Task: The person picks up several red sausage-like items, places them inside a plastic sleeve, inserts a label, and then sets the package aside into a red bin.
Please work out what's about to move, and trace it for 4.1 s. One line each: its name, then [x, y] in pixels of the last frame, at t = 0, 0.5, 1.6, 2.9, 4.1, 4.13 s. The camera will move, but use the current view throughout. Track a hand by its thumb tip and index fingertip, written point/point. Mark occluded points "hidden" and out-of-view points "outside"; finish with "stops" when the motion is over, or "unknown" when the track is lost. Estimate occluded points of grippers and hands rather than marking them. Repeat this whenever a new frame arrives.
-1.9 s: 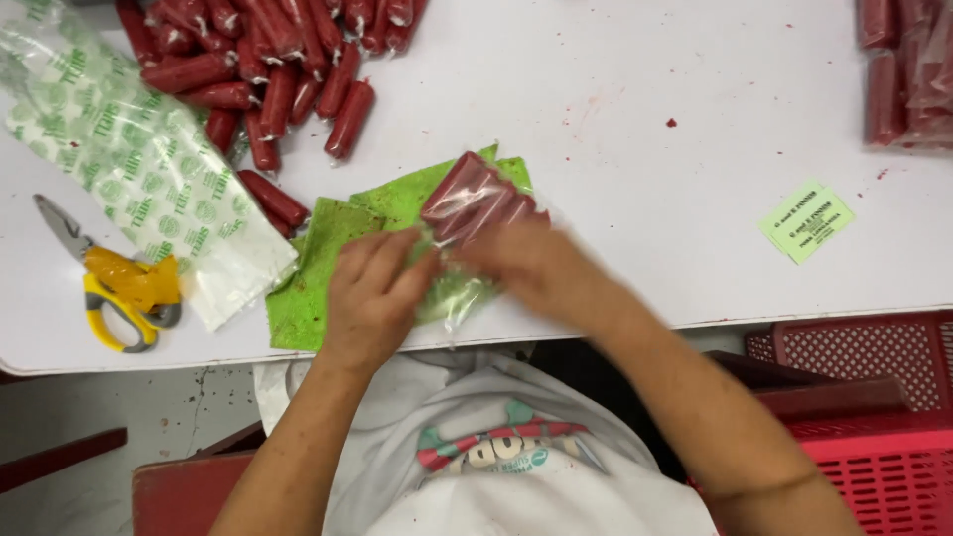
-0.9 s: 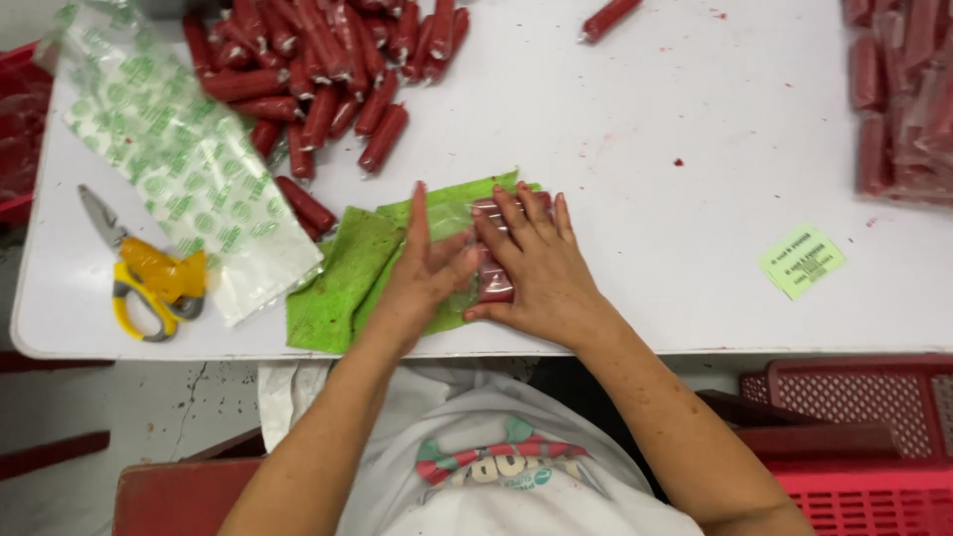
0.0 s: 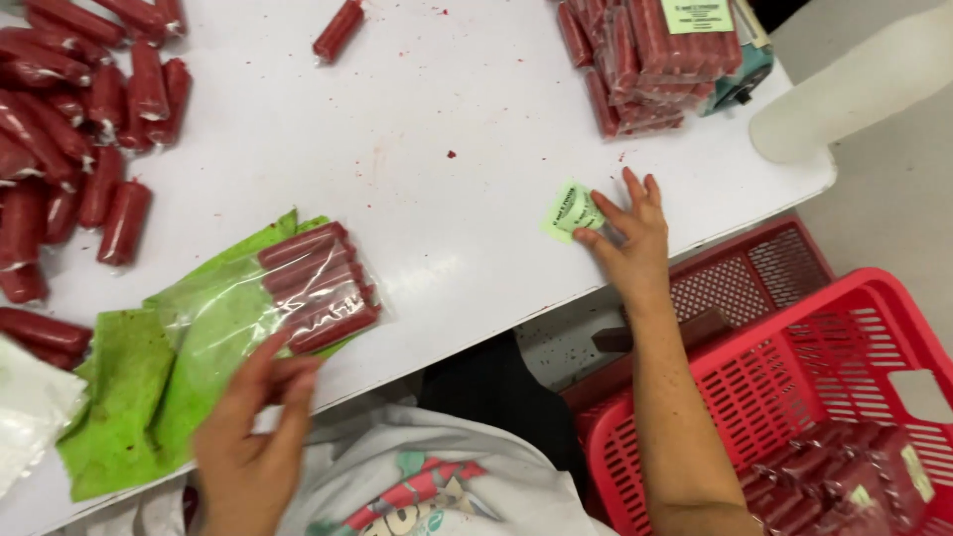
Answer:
clear bag of red sausages: [280, 302] [280, 302] [264, 310] [282, 308] [308, 321] [309, 315]
green paper label: [581, 217] [492, 260] [226, 331] [306, 294] hidden hidden
left hand: [307, 377]/[282, 334] [461, 275]/[458, 265] [210, 354]/[201, 355] [229, 381]/[231, 370] [310, 370]/[238, 333] [335, 370]/[295, 326]
right hand: [576, 233]/[589, 197] [475, 306]/[520, 205] [327, 348]/[285, 242] [215, 261]/[209, 249] [355, 277]/[361, 215] [356, 275]/[359, 213]

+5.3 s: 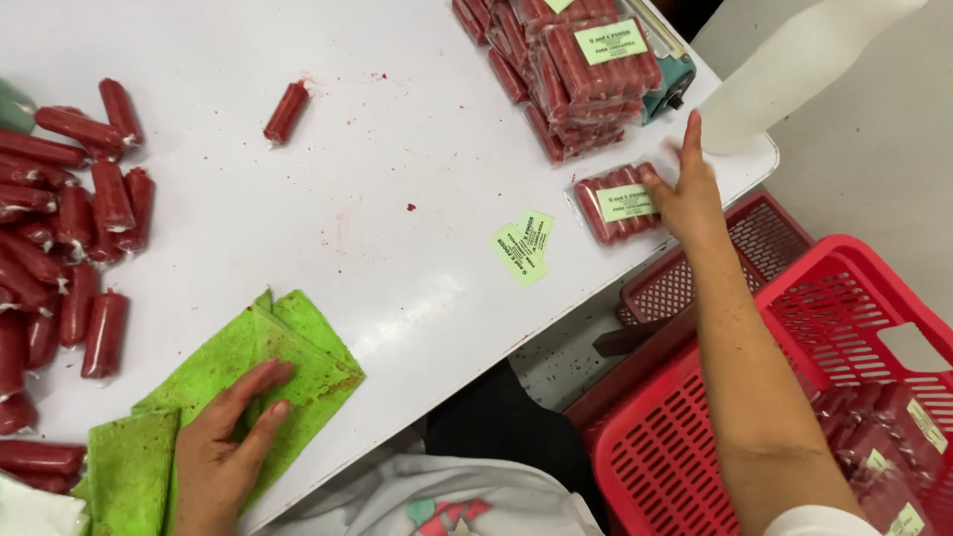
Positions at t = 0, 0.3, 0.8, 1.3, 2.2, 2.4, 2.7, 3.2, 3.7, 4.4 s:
green paper label: [627, 201] [603, 197] [608, 191] stops
clear plastic sleeve: hidden hidden hidden [77, 496] [366, 308] [360, 326] [378, 310] [375, 300] stops
red sausage: [104, 333] [104, 333] [104, 333] [104, 333] [104, 333] [119, 314] [283, 369] [298, 381] stops
red sausage: hidden hidden hidden hidden [50, 310] [50, 310] [50, 310] [158, 337] [245, 385] [245, 385]
red sausage: [42, 457] [42, 457] [42, 457] [42, 457] [42, 457] [42, 457] [42, 457] [42, 457] [68, 457] [116, 347]
left hand: [287, 408]/[277, 364] [287, 407]/[284, 373] [99, 516]/[87, 507] outside/[127, 530] [248, 339]/[214, 313] [129, 333]/[87, 298] [267, 365]/[267, 371] [157, 335]/[148, 329] [38, 481]/[58, 440] [122, 363]/[116, 329]
right hand: [647, 174]/[696, 115] [588, 216]/[595, 177] [611, 236]/[617, 247] [288, 530]/[230, 488] [360, 376]/[344, 330] [359, 378]/[338, 342] [347, 380]/[343, 369] [377, 360]/[352, 365] [393, 369]/[360, 370] [399, 366]/[360, 367]

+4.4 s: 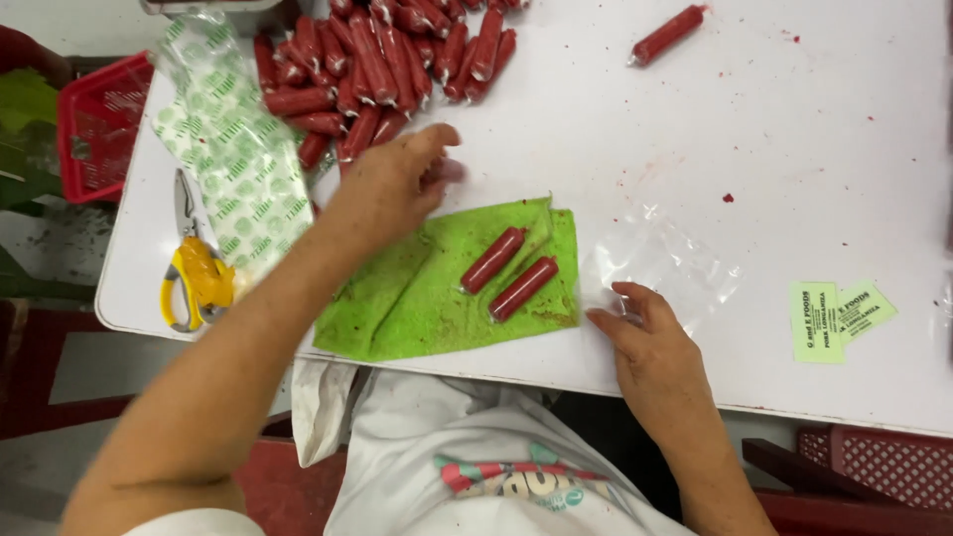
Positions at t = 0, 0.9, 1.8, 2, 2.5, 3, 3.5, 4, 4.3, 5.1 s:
clear plastic sleeve: [655, 272] [662, 271] [663, 268] [662, 270] [661, 268] [672, 253] [588, 284] [607, 273] [598, 282] [548, 278]
red sausage: [523, 289] [523, 289] [535, 283] [548, 283] [498, 239] [469, 225] [525, 337] [508, 324] [527, 314] [581, 284]
red sausage: [493, 259] [493, 259] [514, 252] [525, 266] [481, 227] [447, 215] [499, 321] [496, 319] [513, 307] [562, 273]
red sausage: [436, 173] [485, 250] [496, 233] [491, 245] [472, 212] [429, 209] [484, 308] hidden hidden [540, 249]
left hand: [441, 190]/[453, 160] [350, 225]/[350, 220] [530, 282]/[533, 247] [552, 297]/[551, 261] [501, 258]/[505, 224] [445, 249]/[450, 189] [496, 373]/[496, 279] [520, 353]/[517, 287] [536, 340]/[520, 272] [527, 330]/[537, 240]
right hand: [624, 341]/[592, 317] [621, 346]/[597, 316] [612, 340]/[590, 315] [611, 339]/[590, 313] [600, 342]/[590, 315] [662, 359]/[637, 275] [547, 352]/[523, 303] [533, 358]/[488, 296] [532, 353]/[498, 299] [476, 364]/[446, 342]

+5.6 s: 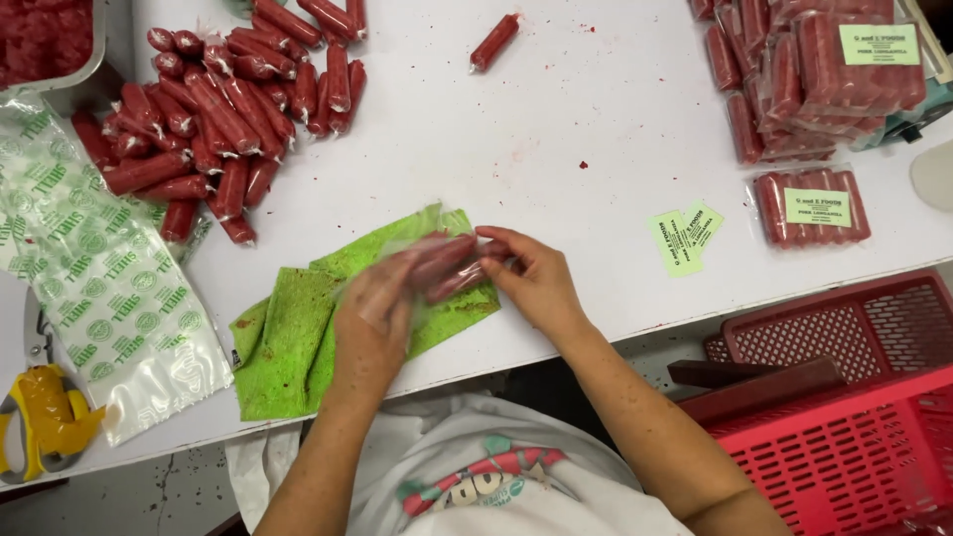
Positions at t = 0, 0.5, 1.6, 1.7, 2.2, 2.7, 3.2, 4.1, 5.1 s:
clear plastic sleeve: [432, 268] [421, 268] [389, 304] [379, 323] [415, 298] [426, 286] [430, 263] [447, 268] [442, 289]
red sausage: [457, 281] [453, 289] [426, 310] [431, 309] [454, 306] [464, 297] [471, 249] [481, 273] hidden
red sausage: [444, 261] hidden [403, 301] [408, 300] [432, 297] [446, 286] [452, 248] [463, 270] hidden
red sausage: [421, 247] [396, 244] hidden hidden [382, 269] [388, 258] [390, 248] [409, 240] hidden
left hand: [422, 284]/[427, 250] [424, 302]/[415, 281] [324, 319]/[295, 261] [342, 337]/[329, 298] [387, 355]/[376, 336] [398, 342]/[396, 332] [399, 318]/[364, 301] [428, 293]/[429, 282] [349, 325]/[274, 273]
right hand: [482, 265]/[479, 233] [447, 270]/[452, 232] [379, 211]/[366, 234] [377, 305]/[336, 262] [457, 265]/[416, 223] [444, 220]/[408, 181] [411, 354]/[377, 301] [460, 353]/[440, 347] [450, 337]/[446, 248]

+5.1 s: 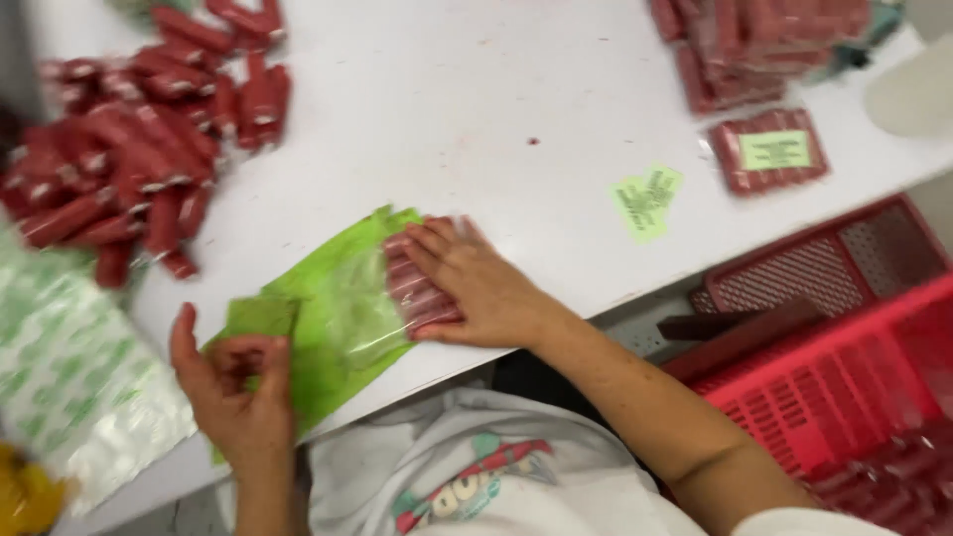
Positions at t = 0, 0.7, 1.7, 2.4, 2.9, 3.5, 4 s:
green paper label: [640, 208] [637, 196] [360, 283] [406, 287] [418, 266] hidden hidden
clear plastic sleeve: [399, 290] [404, 288] [389, 289] [396, 282] [397, 286] [367, 307] [426, 263]
left hand: [306, 343]/[215, 302] [296, 316]/[303, 288] [338, 300]/[340, 298] [396, 287]/[390, 289] [374, 337]/[392, 325] [344, 425]/[248, 272] [380, 271]/[322, 232]
right hand: [415, 338]/[396, 248] [642, 221]/[627, 185] [438, 340]/[388, 209] [443, 339]/[387, 212] [403, 243]/[373, 204] [415, 252]/[424, 248] [490, 229]/[513, 228]

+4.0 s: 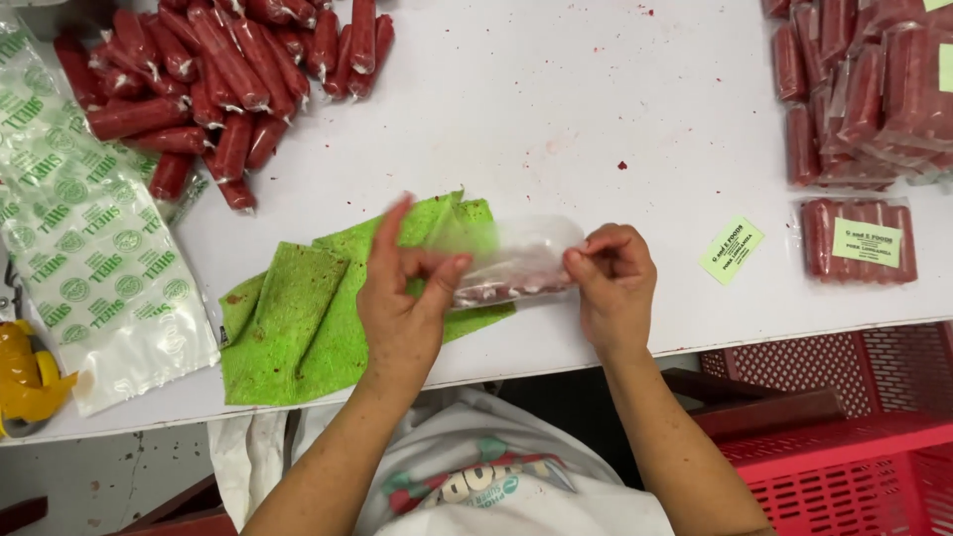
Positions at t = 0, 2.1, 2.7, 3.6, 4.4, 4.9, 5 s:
clear plastic sleeve: [509, 271] [795, 239] [819, 235] [857, 229] stops
clear plastic sleeve: hidden hidden [127, 352] [615, 222] [586, 227] [592, 237] [591, 237]
red sausage: hidden hidden hidden hidden [461, 99] [487, 122] [487, 122]
red sausage: hidden hidden hidden hidden [438, 169] [464, 140] [456, 137]
green-printed plastic packet: [97, 246] [97, 246] [58, 225] [83, 227] stops
left hand: [462, 267]/[413, 211] [418, 289]/[409, 276] [164, 350]/[154, 352] [537, 192]/[501, 195] [464, 132]/[468, 98] [464, 166]/[465, 105] [460, 160]/[466, 103]
right hand: [572, 251]/[593, 255] [688, 266]/[697, 233] [411, 389]/[382, 363] [541, 288]/[557, 216] [545, 294]/[544, 268] [553, 287]/[554, 282] [556, 283]/[556, 280]

